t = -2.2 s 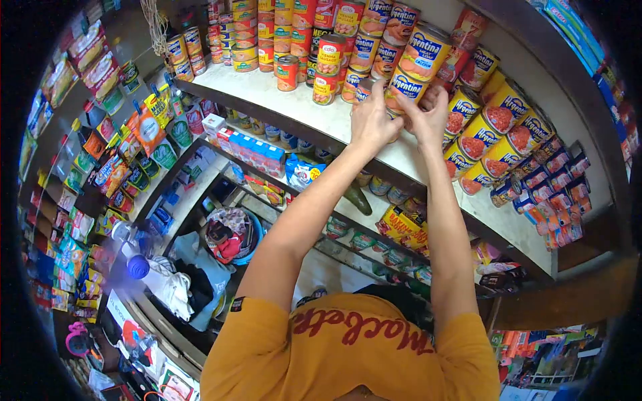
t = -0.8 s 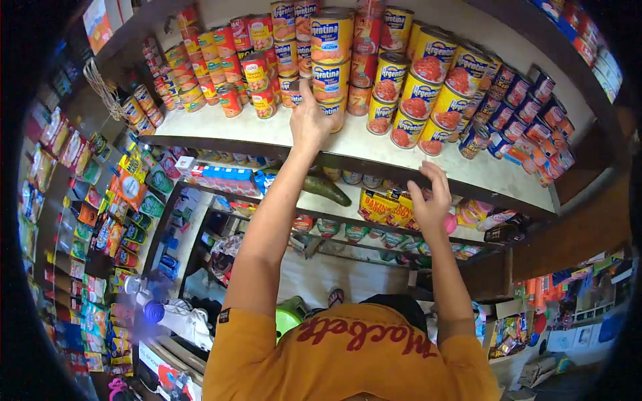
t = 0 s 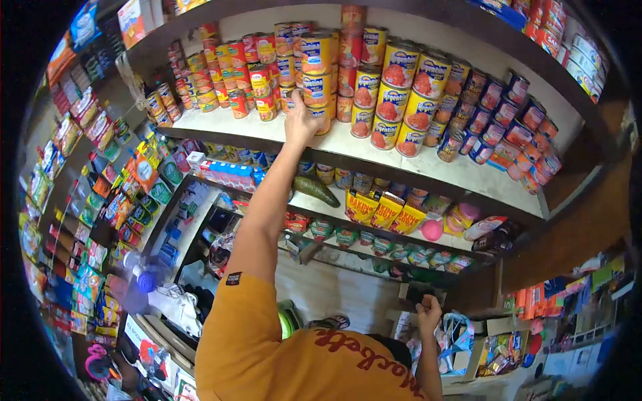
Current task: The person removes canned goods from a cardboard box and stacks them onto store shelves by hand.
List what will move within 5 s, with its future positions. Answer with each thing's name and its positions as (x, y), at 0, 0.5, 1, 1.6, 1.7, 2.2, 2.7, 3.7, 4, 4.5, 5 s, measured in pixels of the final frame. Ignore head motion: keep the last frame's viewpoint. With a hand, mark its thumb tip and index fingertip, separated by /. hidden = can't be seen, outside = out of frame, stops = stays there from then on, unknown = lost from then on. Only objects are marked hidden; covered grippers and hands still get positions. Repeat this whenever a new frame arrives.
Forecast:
left hand: (323, 115)/(300, 91) (339, 114)/(321, 94) (458, 316)/(474, 306) (439, 388)/(453, 391) (446, 393)/(457, 397) (499, 375)/(506, 373) (515, 376)/(519, 374) outside outside stops
right hand: (417, 305)/(424, 297) (412, 336)/(416, 327) (398, 397)/(409, 393) outside outside outside/(507, 400) outside outside outside outside outside

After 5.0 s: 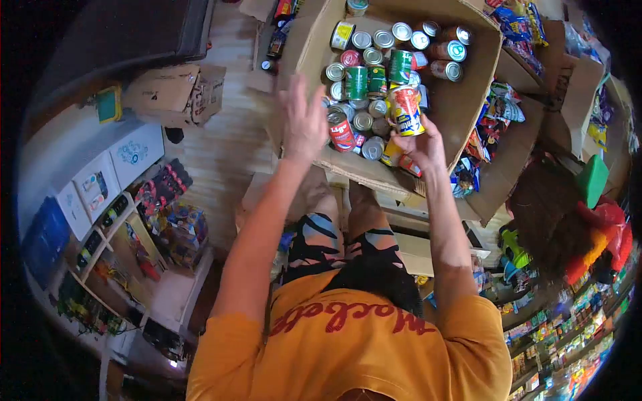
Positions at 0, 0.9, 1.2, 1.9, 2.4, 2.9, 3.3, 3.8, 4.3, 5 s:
yellow Argentina corned beef can: (405, 110) (326, 148) (323, 153) (301, 152) (305, 153) (310, 161) (317, 167) (317, 163) (313, 152) (300, 138)
yellow Argentina corned beef can: (399, 94) (397, 92) (417, 81) (344, 144) (342, 142) (345, 149) (345, 150) (350, 147) (352, 144) (347, 117)
yellow Argentina corned beef can: hidden hidden hidden (394, 106) (394, 106) (394, 106) (394, 106) (394, 106) (402, 111) (349, 137)
white and orange labelled can: hidden hidden hidden (407, 109) (391, 68) (384, 50) stops
green Ligo sardine can: (400, 67) (400, 67) (400, 67) (400, 67) (400, 67) (422, 51) (401, 49) hidden hidden hidden
left hand: (318, 107)/(318, 82) (336, 166)/(336, 134) (331, 148)/(335, 129) (269, 128)/(326, 130) (272, 135)/(330, 113) (285, 146)/(337, 114) (291, 162)/(343, 130) (296, 150)/(348, 127) (291, 136)/(346, 110) (299, 144)/(325, 111)
right hand: (422, 116)/(403, 113) (397, 99)/(405, 86) (414, 92)/(428, 84) (403, 124)/(411, 100) (395, 74)/(405, 66) (395, 51)/(387, 29) (386, 38)/(395, 18) (409, 58)/(417, 50) (390, 106)/(402, 95) (332, 160)/(359, 112)

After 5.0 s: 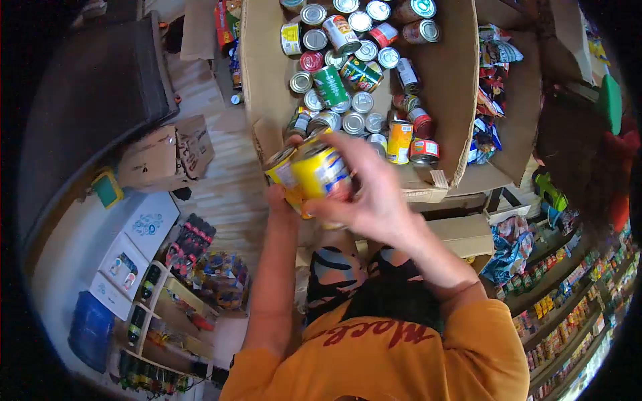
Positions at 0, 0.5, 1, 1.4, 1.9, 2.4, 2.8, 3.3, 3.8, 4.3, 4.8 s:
yellow Argentina corned beef can: (284, 175) (268, 190) (268, 213) (274, 218) (279, 239) (300, 289) (491, 393) hidden hidden hidden hidden
yellow Argentina corned beef can: (321, 138) (327, 197) (323, 219) (330, 229) (340, 250) (378, 304) (503, 368) (567, 366) (584, 350) hidden (626, 266)
yellow Argentina corned beef can: (323, 174) (296, 229) (298, 252) (303, 263) (309, 286) (338, 344) outside hidden hidden hidden hidden
yellow Argentina corned beef can: (399, 141) (397, 145) (394, 113) (397, 108) (506, 143) (476, 239) (517, 307) (526, 341) (538, 347) (597, 291) (599, 277)
left hand: (276, 192)/(297, 137) (256, 190)/(298, 164) (258, 215)/(296, 193) (268, 225)/(300, 205) (256, 259)/(312, 223) (280, 328)/(352, 258) outside/(535, 329) unknown
right hand: (316, 205)/(325, 135) (402, 131)/(385, 110) (395, 95)/(403, 104) (418, 90)/(397, 114) (515, 171)/(486, 122) (485, 255)/(467, 205) (528, 311)/(517, 291) (530, 341)/(528, 334) (542, 346)/(544, 336) (599, 291)/(600, 280) (601, 278)/(601, 272)

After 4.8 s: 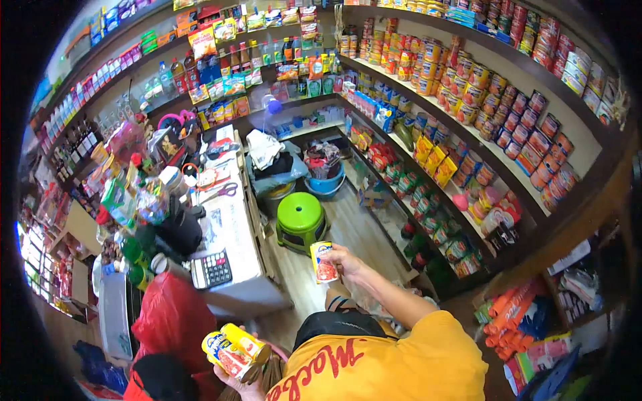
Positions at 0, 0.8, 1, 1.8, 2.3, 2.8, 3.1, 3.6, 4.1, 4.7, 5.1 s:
yellow Argentina corned beef can: hidden hidden hidden hidden hidden (377, 88) (383, 85) (391, 84) stops
yellow Argentina corned beef can: (246, 343) (325, 151) (340, 142) (355, 116) (381, 115) (391, 98) (397, 89) (404, 96) (407, 96) (401, 97) (403, 100)
yellow Argentina corned beef can: (229, 358) (311, 144) (326, 133) (344, 106) (369, 106) (387, 93) (395, 89) (422, 78) (443, 54) (459, 61) (458, 61)
yellow Argentina corned beef can: (324, 262) (435, 95) (453, 99) (436, 96) stops
left hand: (211, 364)/(226, 331) (300, 134)/(320, 134) (315, 122)/(336, 124) (337, 95)/(356, 103) (362, 93)/(382, 103) (378, 87)/(391, 93) (386, 83)/(394, 86) (391, 81)/(403, 87) (393, 79)/(408, 88) (388, 82)/(401, 87) unknown
right hand: (321, 256)/(317, 251) (425, 90)/(442, 88) (442, 94)/(457, 91) (432, 95)/(440, 88) (437, 96)/(442, 90) (388, 85)/(398, 84) (389, 83)/(402, 80) (414, 74)/(429, 69) (438, 51)/(445, 44) (453, 55)/(464, 46) (454, 59)/(463, 49)

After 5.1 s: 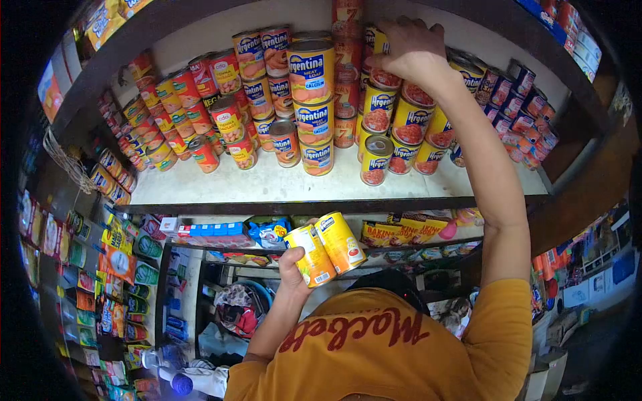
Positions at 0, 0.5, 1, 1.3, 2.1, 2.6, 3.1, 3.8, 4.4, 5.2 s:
yellow Argentina corned beef can: (312, 255) (319, 253) (322, 256) (326, 257) (328, 248) (348, 223) (463, 179) (448, 178) stops
yellow Argentina corned beef can: (342, 243) (348, 243) (352, 244) (356, 244) (359, 236) (380, 205) (476, 163) (472, 177) stops
right hand: (374, 59)/(382, 22) (368, 50)/(371, 18) (380, 64)/(378, 22) (391, 79)/(380, 25) (377, 63)/(373, 31) (383, 213)/(384, 157) (465, 180)/(487, 145) (484, 156)/(489, 134) (391, 60)/(396, 34) (395, 39)/(397, 24)

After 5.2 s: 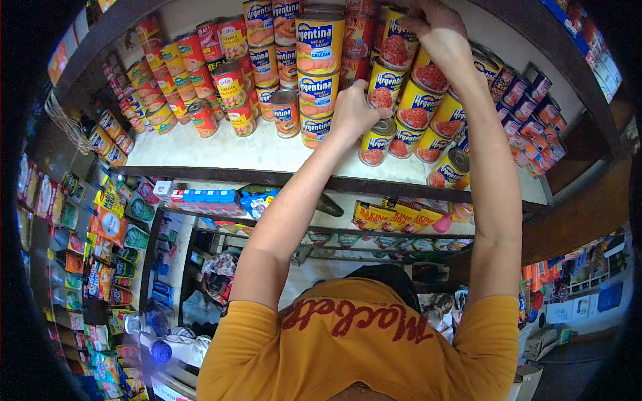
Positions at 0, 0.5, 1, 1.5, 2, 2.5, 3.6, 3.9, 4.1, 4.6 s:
yellow Argentina corned beef can: (448, 168) (448, 168) (448, 168) (449, 169) (402, 103) (383, 104) stops
yellow Argentina corned beef can: (464, 177) (464, 177) (464, 177) (464, 177) (464, 177) (464, 177) (459, 168) (453, 165) (455, 166) (476, 85)
left hand: (388, 114)/(369, 91) (389, 114)/(370, 93) (390, 113)/(370, 92) (419, 175)/(422, 156) (411, 132)/(395, 91) (400, 130)/(377, 93) (392, 131)/(371, 103) stops
right hand: (411, 20)/(414, 6) (409, 17)/outside (439, 40)/(439, 27) (446, 177)/(455, 147) (416, 113)/(436, 78) (474, 178)/(493, 163) (446, 181)/(459, 152) (437, 179)/(457, 151) (442, 182)/(449, 152) (439, 94)/(464, 73)

